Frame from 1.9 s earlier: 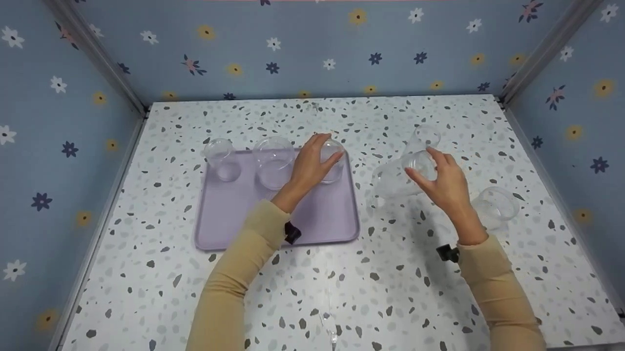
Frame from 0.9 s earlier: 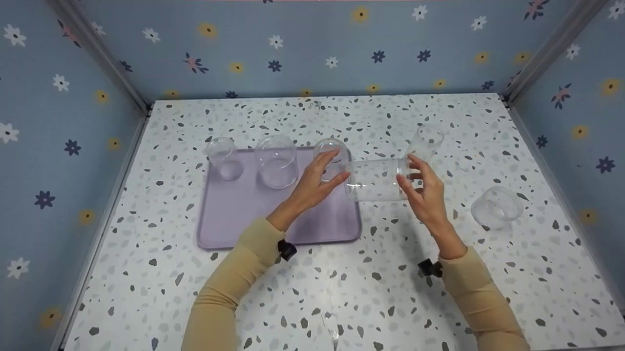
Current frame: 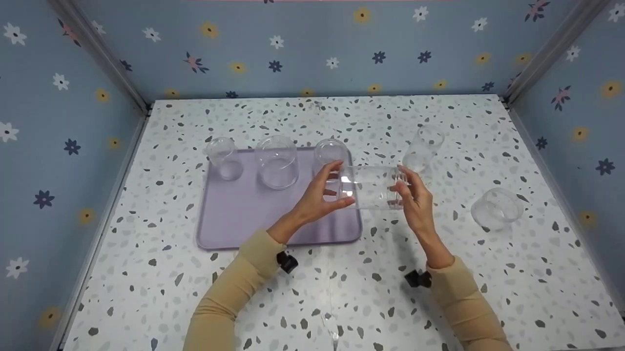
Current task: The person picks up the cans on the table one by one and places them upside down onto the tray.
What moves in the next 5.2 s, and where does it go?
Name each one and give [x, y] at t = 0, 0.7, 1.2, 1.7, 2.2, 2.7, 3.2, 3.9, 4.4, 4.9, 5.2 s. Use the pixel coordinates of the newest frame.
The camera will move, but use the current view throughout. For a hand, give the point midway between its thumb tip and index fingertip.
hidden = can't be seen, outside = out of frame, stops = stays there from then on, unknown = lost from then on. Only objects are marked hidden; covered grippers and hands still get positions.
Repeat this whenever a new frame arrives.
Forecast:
large clear plastic can: [371, 187] [367, 189] [362, 190] [340, 197] [312, 202] [290, 205] [272, 207] [259, 210] [251, 207] [241, 203] [233, 203]
left hand: [340, 175] [338, 181] [331, 183] [315, 187] [295, 192] [275, 192] [257, 194] [244, 195] [238, 190] [230, 186] [222, 186]
right hand: [392, 170] [387, 170] [383, 168] [386, 170] [401, 157] [412, 137] [414, 127] stops

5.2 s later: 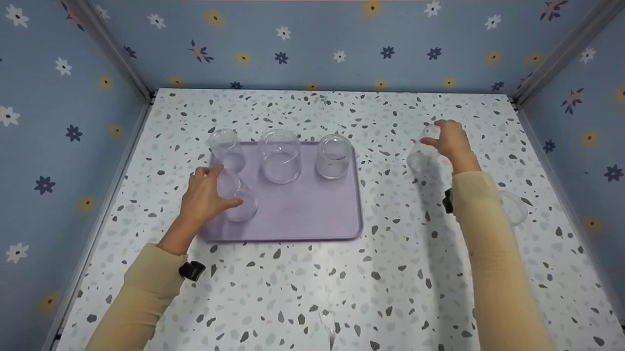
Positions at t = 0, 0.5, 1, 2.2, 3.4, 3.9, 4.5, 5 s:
large clear plastic can: [234, 196] [224, 198] [222, 198] stops
tall slim clear plastic can: [427, 147] [427, 147] hidden [422, 144] [388, 137] [375, 149] [361, 167] [351, 178]
left hand: [224, 179] [221, 179] [219, 177] [230, 165] [264, 149] [279, 149] [299, 158] [312, 169]

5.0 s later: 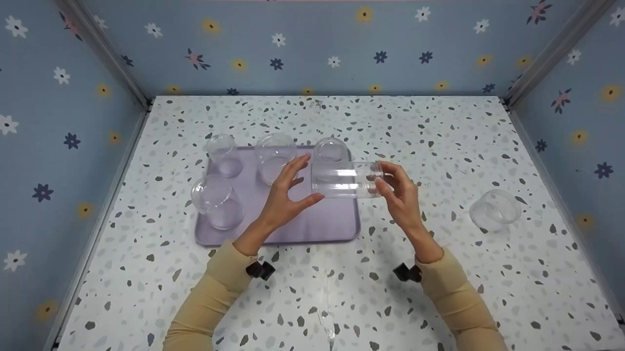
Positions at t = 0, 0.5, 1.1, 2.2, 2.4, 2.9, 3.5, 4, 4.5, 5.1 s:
tall slim clear plastic can: [347, 179] [343, 185] [341, 187] [301, 201] [295, 203] [285, 205] [277, 204] stops
left hand: [308, 170] [312, 177] [313, 181] [292, 188] [288, 189] [282, 191] [277, 192] stops
right hand: [370, 168] [365, 173] [363, 173] [385, 183] [395, 183] [416, 184] [450, 183] [474, 181] [478, 191] [478, 194]

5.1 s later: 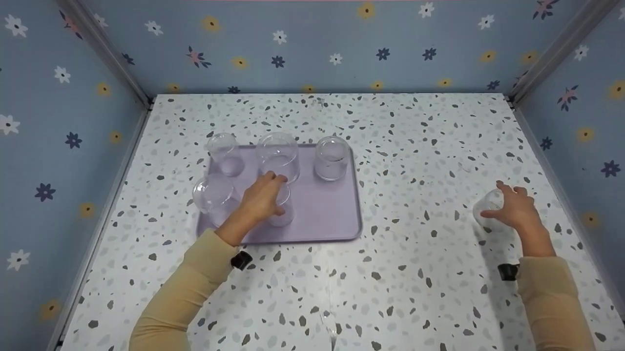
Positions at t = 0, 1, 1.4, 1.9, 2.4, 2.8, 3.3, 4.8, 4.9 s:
short wide clear plastic can: [499, 208] [500, 210] [501, 211] [496, 209] [479, 199] [465, 192] [448, 185] [390, 175] [388, 177]
left hand: [277, 191] [276, 191] [277, 191] [276, 192] [280, 192] [281, 187] [282, 177] [309, 166] [314, 168]
right hand: [482, 193] [486, 195] [487, 196] [482, 194] [470, 186] [458, 180] [440, 175] [394, 168] [391, 169]

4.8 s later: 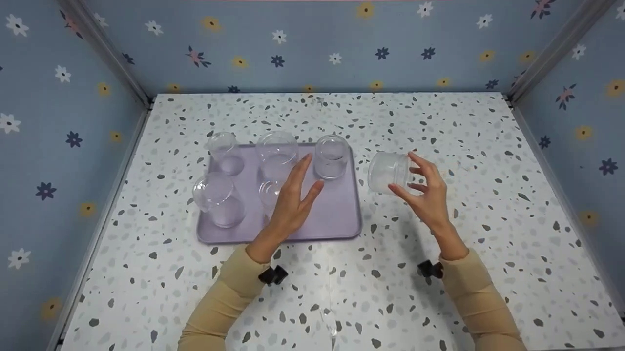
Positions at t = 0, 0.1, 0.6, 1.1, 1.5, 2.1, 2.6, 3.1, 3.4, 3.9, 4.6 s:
short wide clear plastic can: [390, 173] [387, 175] [374, 183] [365, 190] [361, 196] [359, 197] [348, 198] [337, 201] [333, 201] stops
left hand: [309, 164] [314, 166] [326, 171] [339, 179] [345, 186] [343, 186] [341, 187] [339, 190] [339, 192] stops
right hand: [393, 166] [390, 167] [379, 173] [369, 178] [365, 180] [363, 181] [364, 183] [366, 190] [367, 190] [370, 193] [385, 181]

